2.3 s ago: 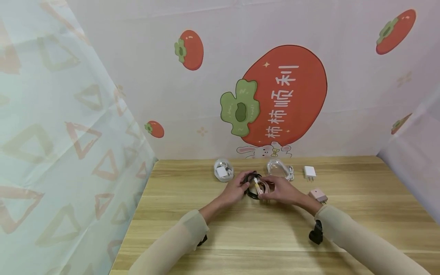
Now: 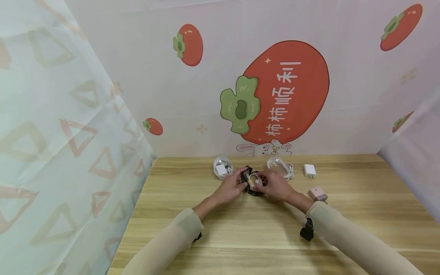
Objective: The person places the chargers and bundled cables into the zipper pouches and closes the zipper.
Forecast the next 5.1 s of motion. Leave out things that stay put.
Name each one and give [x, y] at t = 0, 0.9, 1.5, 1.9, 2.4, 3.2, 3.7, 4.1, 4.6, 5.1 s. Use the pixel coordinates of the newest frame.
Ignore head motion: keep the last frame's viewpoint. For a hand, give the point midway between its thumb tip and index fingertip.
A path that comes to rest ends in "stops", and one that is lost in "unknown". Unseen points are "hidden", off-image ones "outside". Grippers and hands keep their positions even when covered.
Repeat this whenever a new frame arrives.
right hand: [256, 183] [255, 184] [261, 183] [270, 182] [285, 183] [304, 189] [312, 194] stops

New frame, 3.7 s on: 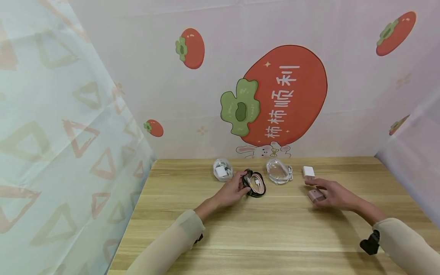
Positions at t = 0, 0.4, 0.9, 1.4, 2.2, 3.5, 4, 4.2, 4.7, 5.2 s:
pink charger: [316, 196] [317, 195] [317, 195] [317, 194] [308, 188] [277, 181] [269, 181] [267, 180] [260, 180] [258, 181]
right hand: [311, 195] [312, 198] [313, 199] [312, 198] [304, 191] [273, 185] [265, 183] [262, 183] [255, 182] [254, 183]

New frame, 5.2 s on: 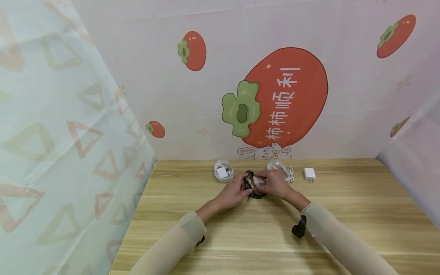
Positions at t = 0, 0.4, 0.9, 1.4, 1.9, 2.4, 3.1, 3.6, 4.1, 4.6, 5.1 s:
left hand: [250, 182] [251, 183] [252, 181] [256, 180] [256, 179] [255, 180] [256, 183] [255, 185] [254, 188] [255, 187] [258, 189]
right hand: [255, 184] [255, 183] [258, 183] [261, 180] [264, 176] [263, 178] [264, 180] [260, 177] [257, 175] [263, 179] [267, 181]

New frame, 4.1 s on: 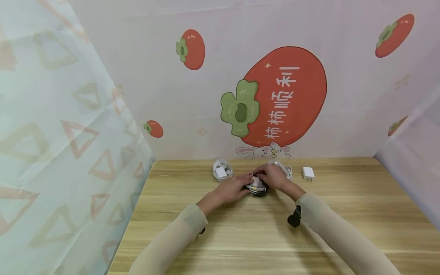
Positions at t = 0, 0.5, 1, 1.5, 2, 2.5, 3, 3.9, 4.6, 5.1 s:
right hand: [255, 175] [262, 179] [265, 181] [265, 179] [271, 183] [268, 193] [263, 195] stops

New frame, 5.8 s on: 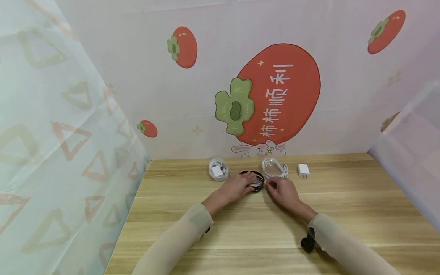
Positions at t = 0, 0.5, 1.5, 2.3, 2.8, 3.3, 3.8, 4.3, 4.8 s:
right hand: [267, 187] [267, 192] [258, 194] [264, 189] [263, 187] [259, 193] [257, 194] [259, 190] [261, 187]

